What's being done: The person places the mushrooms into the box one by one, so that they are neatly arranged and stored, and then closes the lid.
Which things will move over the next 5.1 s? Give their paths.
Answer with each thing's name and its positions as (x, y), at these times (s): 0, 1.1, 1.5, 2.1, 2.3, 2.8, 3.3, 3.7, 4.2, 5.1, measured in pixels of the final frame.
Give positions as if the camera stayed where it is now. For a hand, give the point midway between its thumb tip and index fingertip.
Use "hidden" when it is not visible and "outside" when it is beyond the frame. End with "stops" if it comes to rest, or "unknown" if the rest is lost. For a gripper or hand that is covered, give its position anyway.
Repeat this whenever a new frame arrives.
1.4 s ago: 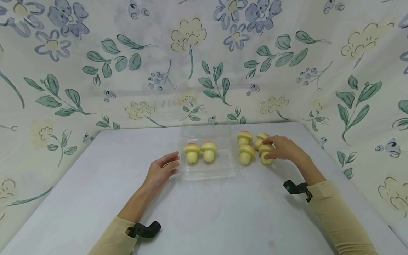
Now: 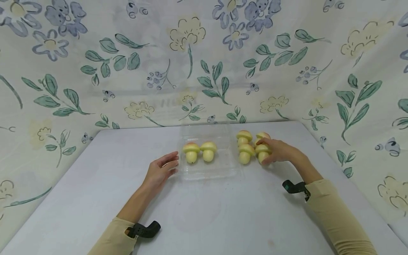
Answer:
yellow toy mushroom: (263, 154) (263, 153) (263, 149) (262, 145) (261, 144) (258, 144) (255, 146) (254, 144) (243, 143) (229, 144)
right hand: (248, 153) (248, 153) (248, 149) (247, 145) (246, 144) (243, 145) (241, 146) (240, 145) (229, 144) (215, 144)

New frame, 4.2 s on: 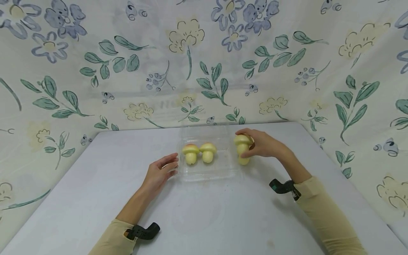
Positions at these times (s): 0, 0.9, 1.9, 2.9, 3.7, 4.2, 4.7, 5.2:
yellow toy mushroom: (242, 144) (228, 145) (222, 148) (223, 149) stops
right hand: (228, 145) (214, 145) (209, 146) (209, 144) (210, 144) (214, 144) (222, 145) (226, 146)

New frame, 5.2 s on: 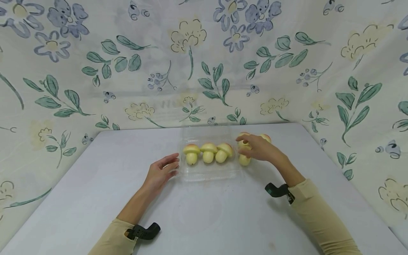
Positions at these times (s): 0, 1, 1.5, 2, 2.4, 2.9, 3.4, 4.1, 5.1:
yellow toy mushroom: (245, 155) (245, 155) (246, 154) (246, 155) (247, 155) (247, 155) (247, 153) (247, 147) (239, 147)
right hand: (227, 146) (231, 150) (232, 153) (232, 153) (232, 154) (232, 154) (232, 152) (232, 147) (224, 148)

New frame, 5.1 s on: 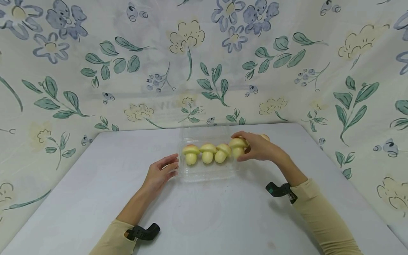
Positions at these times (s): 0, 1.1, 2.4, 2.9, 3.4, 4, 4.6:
yellow toy mushroom: (238, 147) (217, 152) (189, 164) (190, 167) stops
right hand: (224, 148) (203, 152) (179, 162) (180, 163) (181, 162) (190, 154) (209, 146)

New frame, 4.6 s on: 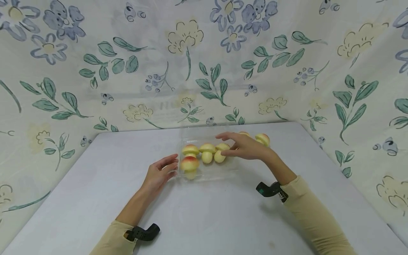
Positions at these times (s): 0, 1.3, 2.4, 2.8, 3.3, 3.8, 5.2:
right hand: (208, 146) (237, 135) (246, 138) (247, 141) (247, 143) (247, 143) (244, 135)

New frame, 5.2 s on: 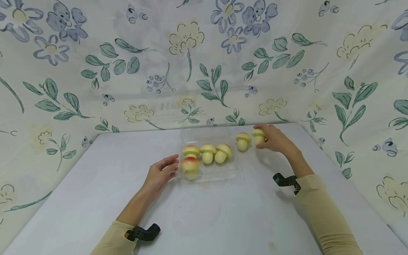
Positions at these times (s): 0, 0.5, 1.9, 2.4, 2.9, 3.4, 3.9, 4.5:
yellow toy mushroom: (259, 137) (252, 137) (230, 149) (222, 155) (214, 159) (208, 161) (207, 163) (209, 165)
right hand: (244, 136) (238, 136) (216, 150) (210, 155) (202, 159) (196, 160) stops

